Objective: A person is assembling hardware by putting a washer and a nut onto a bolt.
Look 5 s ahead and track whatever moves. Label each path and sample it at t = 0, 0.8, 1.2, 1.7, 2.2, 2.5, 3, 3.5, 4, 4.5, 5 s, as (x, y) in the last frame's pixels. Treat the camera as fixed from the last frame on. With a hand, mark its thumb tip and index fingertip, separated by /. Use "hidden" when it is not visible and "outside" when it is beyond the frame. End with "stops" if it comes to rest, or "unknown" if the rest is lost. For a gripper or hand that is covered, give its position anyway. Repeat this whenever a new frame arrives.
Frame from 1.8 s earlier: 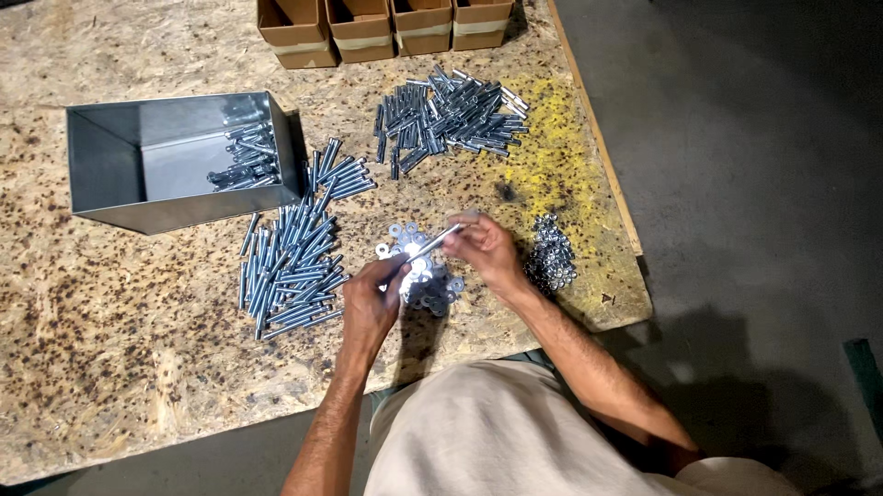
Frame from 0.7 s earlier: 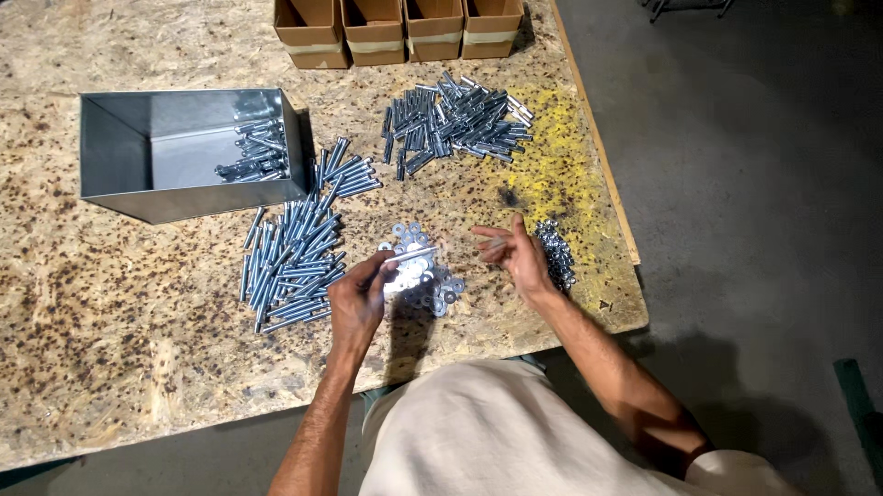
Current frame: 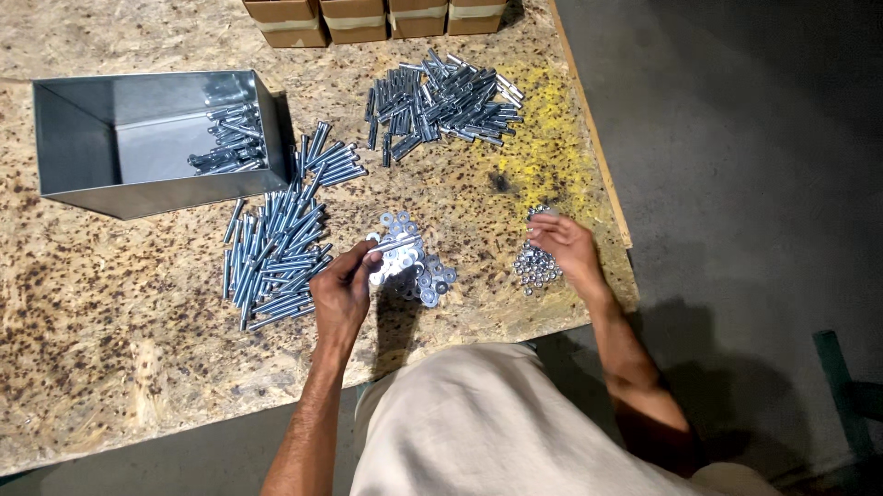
long steel bolt: (393, 245) (390, 244) (400, 238) (404, 232) (406, 233) (407, 232) (414, 237) (420, 235) (420, 238) (421, 235) (421, 230)
steel anchor sleeve: (397, 244) (394, 242) (404, 237) (406, 231) (408, 231) (410, 232) (416, 237) (424, 234) (425, 236) (425, 234) (426, 229)
flat steel washer: hidden (433, 260) (426, 231) (429, 224) (430, 224) (430, 225) (437, 231) (447, 229) (447, 231) (447, 229) (448, 223)
small hex nut: hidden hidden hidden hidden hidden hidden (526, 219) (454, 227) (453, 229) (453, 228) (454, 222)
left hand: (379, 255)/(378, 244) (376, 254)/(375, 245) (386, 248)/(384, 238) (389, 244)/(389, 235) (390, 243)/(387, 230) (391, 241)/(388, 229) (395, 246)/(394, 234) (402, 246)/(401, 235) (402, 249)/(403, 240) (401, 246)/(403, 236) (403, 242)/(403, 231)
right hand: (534, 237)/(536, 217) (432, 267)/(435, 259) (426, 237)/(430, 227) (428, 238)/(436, 207) (428, 239)/(435, 201) (437, 238)/(449, 181) (523, 224)/(525, 218) (458, 242)/(454, 222) (460, 237)/(454, 223) (454, 230)/(451, 210) (456, 236)/(454, 210)

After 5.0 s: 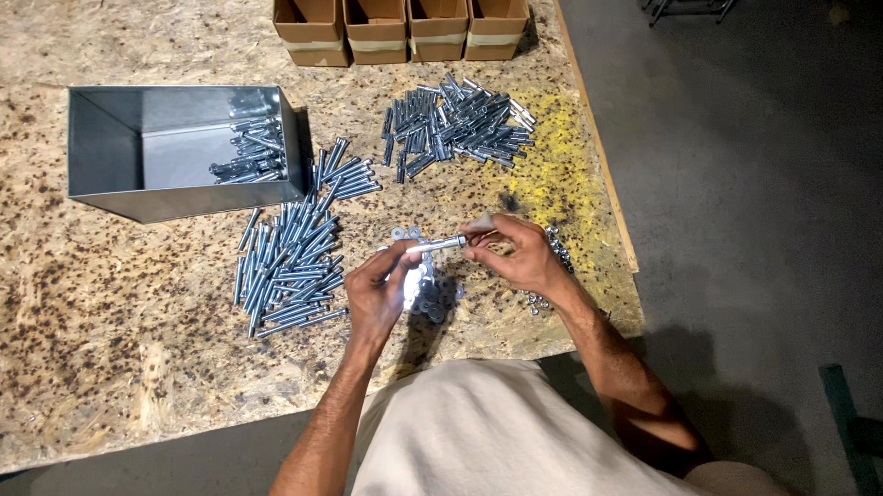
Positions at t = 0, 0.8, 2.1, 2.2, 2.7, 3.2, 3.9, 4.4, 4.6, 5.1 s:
long steel bolt: (433, 247) (339, 177) hidden hidden hidden hidden hidden hidden hidden hidden
steel anchor sleeve: (437, 245) (347, 173) hidden hidden hidden hidden hidden hidden hidden hidden
flat steel washer: (459, 241) (368, 167) hidden hidden hidden hidden hidden hidden hidden hidden
small hex nut: (465, 240) (374, 165) hidden hidden hidden hidden hidden hidden hidden hidden
long steel bolt: hidden hidden hidden hidden hidden (334, 187) (430, 284) (420, 283) (428, 275) (425, 264)
left hand: (415, 257)/(415, 246) (326, 183)/(326, 174) (216, 150)/(207, 128) (228, 118)/(224, 123) (333, 184)/(336, 183) (331, 172)/(329, 150) (423, 279)/(408, 261) (411, 281)/(398, 260) (414, 280)/(411, 264) (399, 275)/(402, 264)
right hand: (467, 254)/(465, 228) (489, 220)/(488, 198) (618, 223)/(567, 198) (624, 231)/(574, 207) (658, 270)/(611, 248) (633, 257)/(588, 241) (447, 295)/(443, 282) (438, 295)/(435, 279) (454, 279)/(453, 265) (471, 265)/(469, 250)

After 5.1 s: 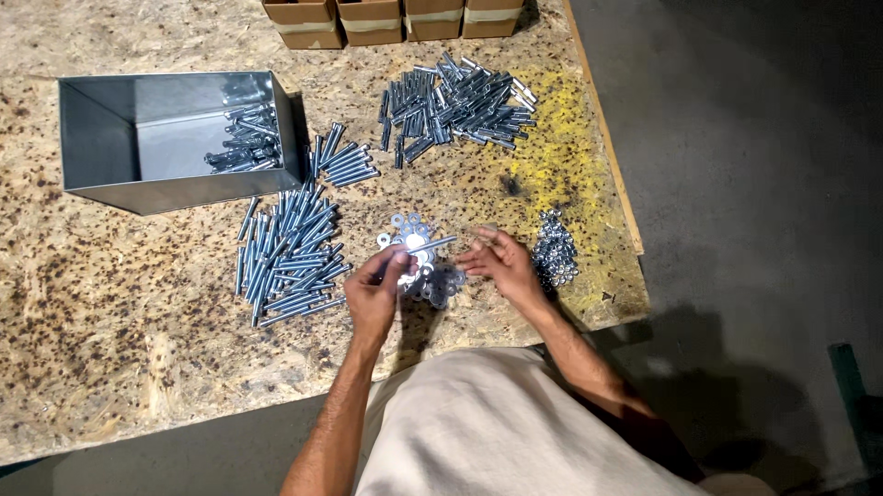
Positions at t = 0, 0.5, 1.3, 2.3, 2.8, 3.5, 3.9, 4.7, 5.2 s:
long steel bolt: (426, 247) (410, 247) (418, 245) (411, 246) (412, 246) (407, 246) (407, 247) (394, 247) (397, 240)
flat steel washer: hidden hidden hidden hidden hidden (453, 271) (463, 263) (474, 256) (474, 256)
left hand: (400, 258)/(404, 246) (382, 256)/(385, 247) (391, 253)/(394, 243) (385, 255)/(385, 245) (384, 255)/(385, 245) (381, 255)/(382, 245) (378, 257)/(381, 247) (364, 259)/(367, 249) (367, 251)/(370, 242)
right hand: (474, 246)/(472, 232) (447, 280)/(451, 266) (540, 236)/(548, 225) (490, 251)/(494, 248) (480, 257)/(479, 266) (453, 275)/(453, 265) (469, 265)/(470, 252) (497, 157)/(505, 133) (486, 146)/(486, 136)

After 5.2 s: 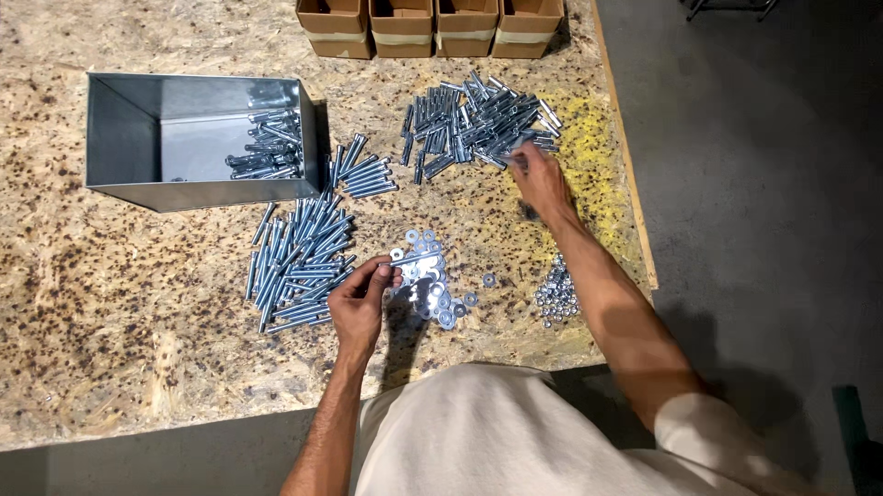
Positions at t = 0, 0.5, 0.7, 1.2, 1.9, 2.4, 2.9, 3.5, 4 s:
long steel bolt: (414, 259) (428, 256) (425, 259) (453, 270) (415, 272) (422, 275) (424, 267) stops
steel anchor sleeve: (510, 160) (480, 240) (463, 254) (460, 269) (419, 270) (426, 274) (428, 266) stops
flat steel washer: (488, 280) (488, 280) (488, 280) (488, 281) (487, 281) (469, 265) (454, 260) (442, 257) (445, 259)
left hand: (383, 269)/(386, 259) (397, 263)/(400, 253) (393, 265)/(397, 254) (431, 277)/(429, 261) (394, 279)/(390, 265) (405, 281)/(401, 266) (409, 274)/(403, 259) (397, 272)/(394, 257) (402, 272)/(399, 258)
right hand: (508, 167)/(509, 156) (493, 248)/(495, 234) (488, 261)/(489, 245) (458, 281)/(467, 254) (488, 290)/(485, 277) (475, 268)/(474, 259) (453, 275)/(459, 260) (541, 236)/(538, 224) (556, 251)/(556, 250)

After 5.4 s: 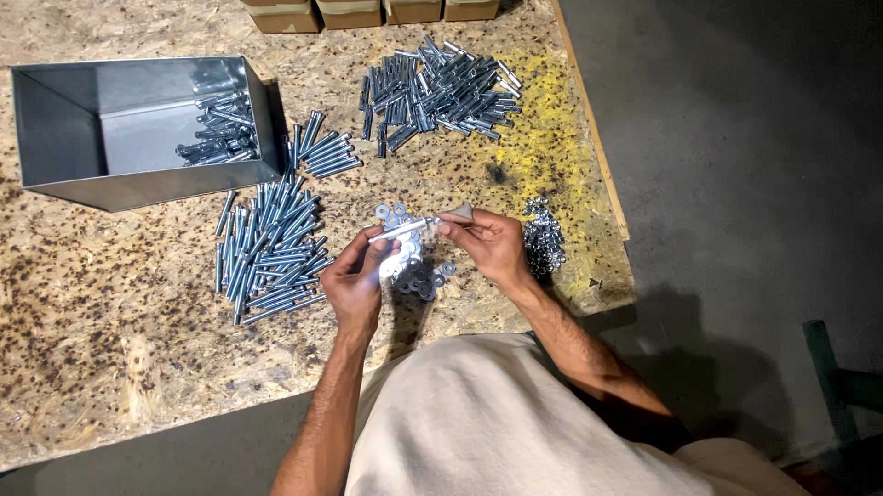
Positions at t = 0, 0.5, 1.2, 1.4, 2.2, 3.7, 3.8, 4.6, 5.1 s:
long steel bolt: (399, 230) (403, 233) (411, 231) (415, 233) (421, 236) (185, 128) (196, 135) hidden hidden
steel anchor sleeve: (404, 229) (409, 232) (417, 230) (420, 231) (425, 235) (192, 128) (202, 135) hidden hidden
flat steel washer: (426, 223) (432, 227) (440, 225) (443, 227) (447, 228) (215, 126) (224, 135) hidden hidden
small hex nut: (437, 220) (438, 227) (446, 225) (449, 227) (453, 226) (220, 126) (229, 135) hidden hidden
left hand: (384, 242)/(377, 227) (387, 245)/(381, 230) (394, 243)/(388, 226) (397, 243)/(391, 226) (405, 252)/(404, 238) (171, 128)/(167, 118) (185, 133)/(187, 125) (236, 104)/(232, 101) (349, 176)/(353, 172)
right hand: (443, 230)/(444, 212) (445, 238)/(442, 215) (449, 239)/(445, 210) (463, 211)/(460, 246) (455, 231)/(450, 217) (483, 201)/(473, 217) (479, 200)/(469, 215) (479, 186)/(465, 199) (508, 202)/(490, 198)

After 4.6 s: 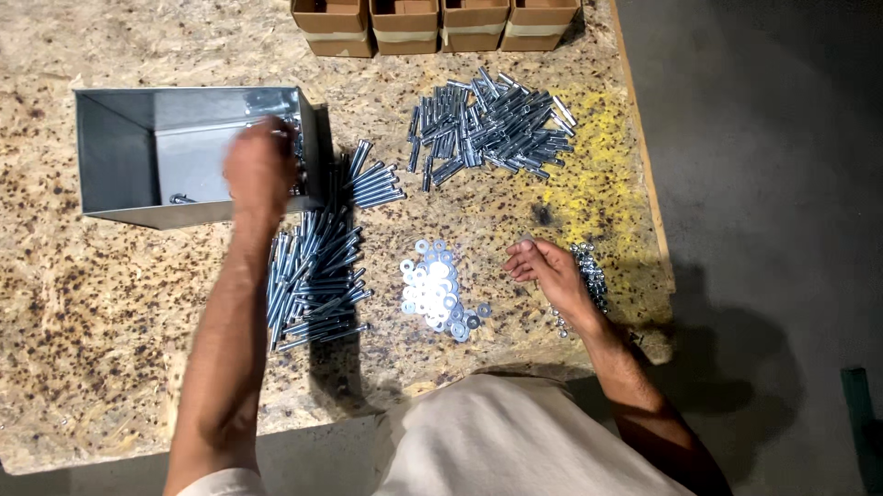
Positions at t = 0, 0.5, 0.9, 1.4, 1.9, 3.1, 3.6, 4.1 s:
long steel bolt: hidden (381, 188) (367, 257) (426, 322) (476, 324) (466, 317) (460, 312) (435, 306)
left hand: (288, 136)/(284, 133) (390, 207)/(395, 203) (369, 237)/(368, 223) (417, 315)/(413, 294) (462, 336)/(473, 323) (447, 325)/(454, 313) (446, 323)/(451, 310) (423, 317)/(429, 302)
right hand: (527, 242)/(510, 251) (557, 265)/(536, 255) (499, 306)/(487, 301) (437, 331)/(432, 324) (490, 328)/(483, 316) (506, 313)/(503, 279) (482, 229)/(487, 234) (448, 166)/(456, 145)

